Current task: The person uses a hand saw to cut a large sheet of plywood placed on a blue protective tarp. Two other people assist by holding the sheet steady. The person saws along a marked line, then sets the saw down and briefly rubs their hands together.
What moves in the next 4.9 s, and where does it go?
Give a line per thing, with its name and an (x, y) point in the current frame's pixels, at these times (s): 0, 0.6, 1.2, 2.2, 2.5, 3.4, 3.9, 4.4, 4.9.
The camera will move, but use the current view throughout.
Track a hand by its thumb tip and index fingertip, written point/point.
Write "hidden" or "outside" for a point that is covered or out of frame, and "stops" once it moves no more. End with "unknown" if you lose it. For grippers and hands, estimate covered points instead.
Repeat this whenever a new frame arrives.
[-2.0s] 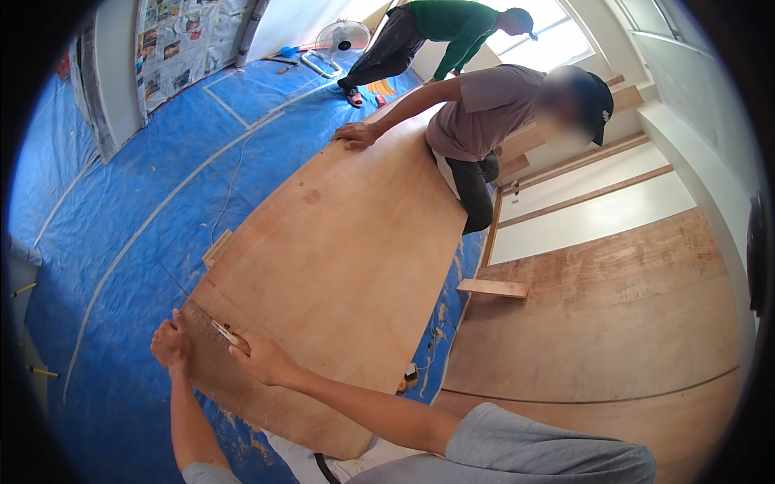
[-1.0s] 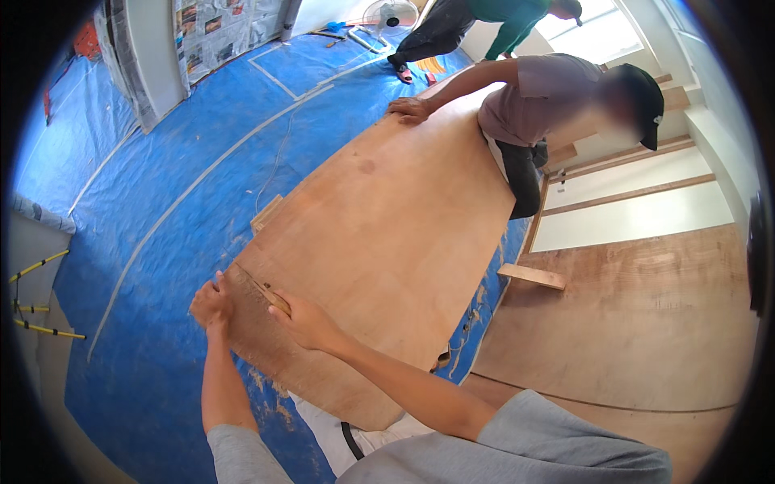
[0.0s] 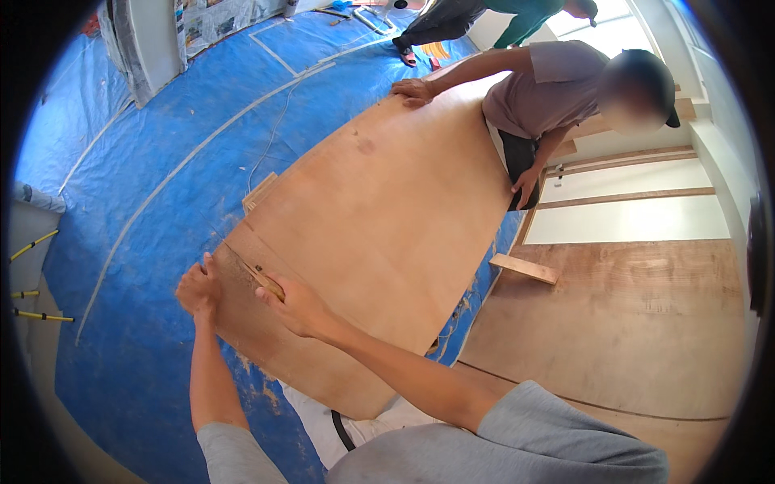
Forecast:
hand saw with wooden handle: (247, 267) (250, 271) (376, 362) (380, 363) (237, 256) (301, 300) (266, 261) (366, 361) (348, 344)
right hand: (261, 290)/(264, 276) (263, 288)/(270, 277) (428, 408)/(422, 380) (427, 407)/(421, 381) (250, 273)/(262, 268) (326, 326)/(332, 308) (259, 270)/(264, 261) (420, 406)/(413, 379) (391, 379)/(389, 356)

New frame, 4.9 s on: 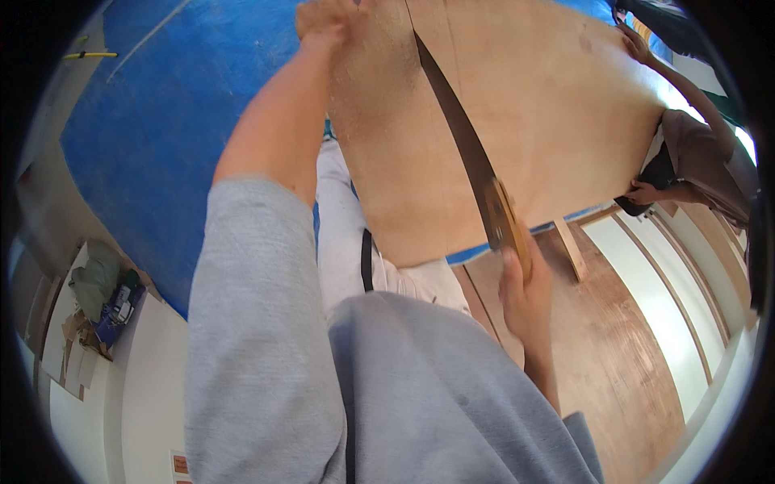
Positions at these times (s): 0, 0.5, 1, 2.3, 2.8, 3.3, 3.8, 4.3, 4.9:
hand saw with wooden handle: (482, 181) (426, 39) (440, 59) (469, 139) (481, 199) (442, 75) (437, 54) (488, 191) (480, 174)
left hand: outside/(336, 8) outside/(343, 2) outside/(353, 6) outside/(348, 4) outside/(343, 6) outside/(345, 2) outside/(351, 3) outside/(345, 5) outside/(346, 10)
right hand: (506, 250)/(507, 224) (446, 69)/(445, 74) (464, 96)/(468, 103) (490, 194)/(492, 183) (494, 266)/(502, 235) (460, 110)/(461, 106) (445, 70)/(451, 88) (508, 266)/(512, 237) (503, 239)/(505, 225)

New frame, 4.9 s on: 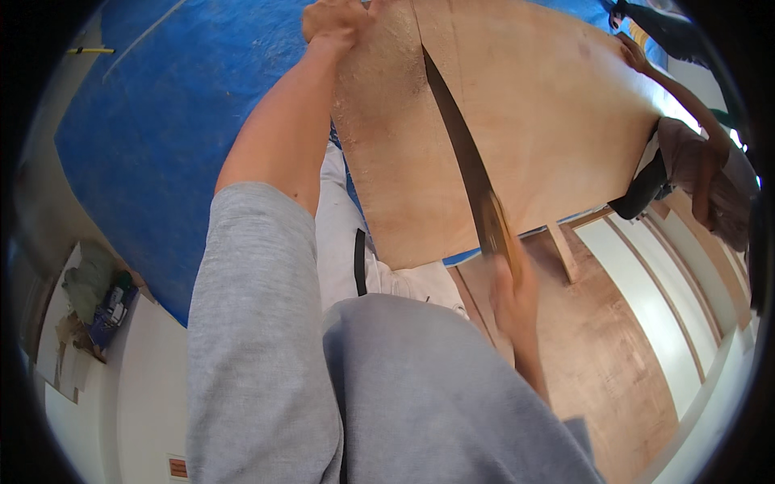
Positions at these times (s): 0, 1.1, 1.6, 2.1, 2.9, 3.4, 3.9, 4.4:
hand saw with wooden handle: (477, 184) (430, 51) (491, 227) (453, 115) (476, 218) (439, 69) (432, 47) (432, 45)
right hand: (498, 249)/(500, 233) (441, 71)/(446, 89) (503, 300)/(513, 272) (470, 169)/(471, 155) (484, 261)/(487, 237) (441, 75)/(443, 92) (456, 69)/(447, 87) (458, 72)/(441, 77)

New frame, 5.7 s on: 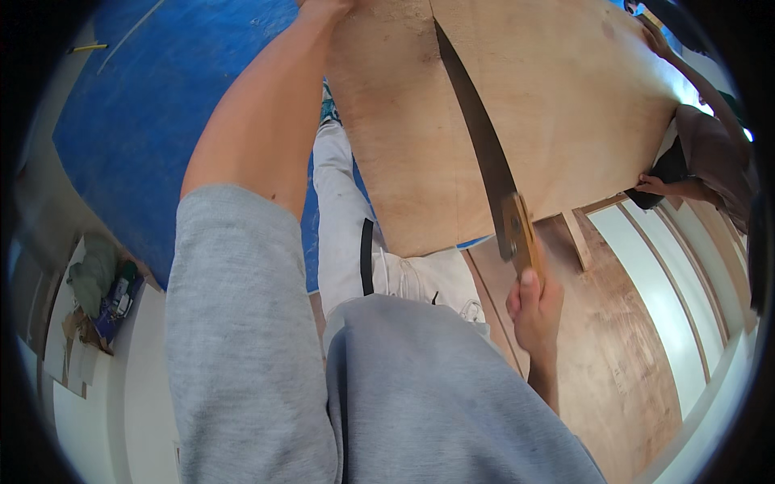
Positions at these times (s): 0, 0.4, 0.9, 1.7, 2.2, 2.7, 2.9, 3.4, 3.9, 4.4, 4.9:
hand saw with wooden handle: (499, 184) (451, 41) (445, 30) (444, 26) (500, 188) (472, 109) (501, 210) (462, 69) (454, 46) (518, 183) (464, 87)
right hand: (520, 250)/(518, 222) (484, 98)/(475, 96) (473, 71)/(473, 93) (464, 60)/(463, 79) (520, 258)/(518, 235) (501, 167)/(494, 154) (520, 277)/(521, 251) (499, 119)/(485, 135) (494, 78)/(485, 107) (558, 243)/(540, 234) (500, 153)/(498, 148)

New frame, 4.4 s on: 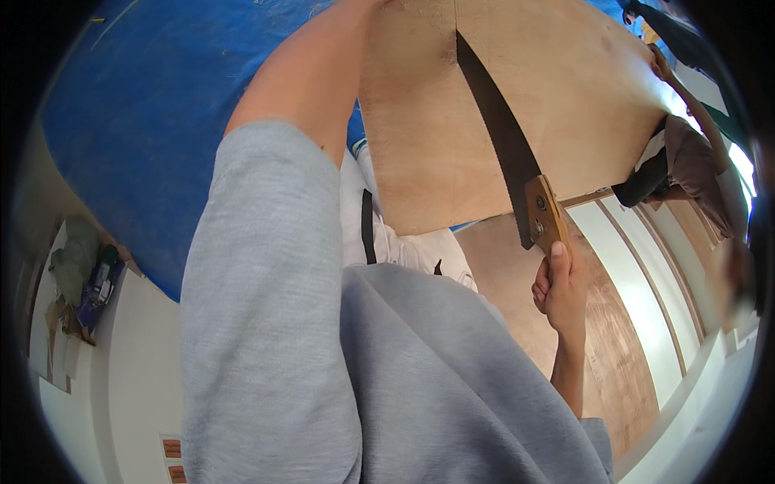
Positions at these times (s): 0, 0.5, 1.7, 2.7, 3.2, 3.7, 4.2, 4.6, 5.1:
hand saw with wooden handle: (522, 172) (481, 85) (468, 37) (492, 135) (474, 44) (488, 108) (467, 31) (475, 39) (475, 39)
right hand: (556, 223)/(537, 216) (509, 145)/(505, 140) (480, 72)/(482, 87) (501, 183)/(506, 164) (479, 77)/(483, 91) (496, 159)/(501, 136) (450, 52)/(459, 46) (517, 93)/(550, 90) (509, 104)/(555, 101)

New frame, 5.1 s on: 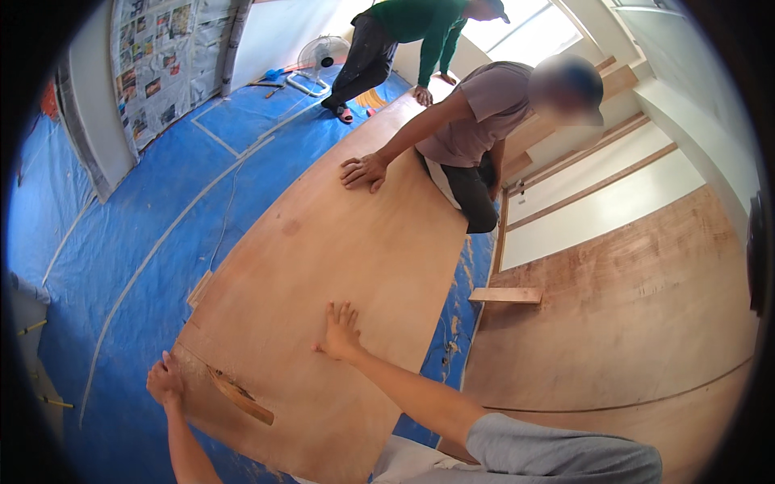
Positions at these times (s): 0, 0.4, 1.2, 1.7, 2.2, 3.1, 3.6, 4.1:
hand saw with wooden handle: (224, 382) (224, 382) (224, 382) (224, 382) (224, 382) (224, 382) (216, 376) (271, 410)
left hand: (164, 353)/(165, 368) (162, 355)/(165, 370) (166, 348)/(166, 363) (166, 346)/(168, 365) (168, 345)/(170, 364) (173, 342)/(175, 358) (175, 340)/(177, 354) (172, 345)/(170, 360)
right hand: (313, 349)/(333, 301) (311, 349)/(332, 300) (323, 339)/(339, 288) (323, 339)/(340, 287) (326, 339)/(343, 286) (307, 335)/(313, 302) (227, 370)/(249, 391) (317, 425)/(341, 444)

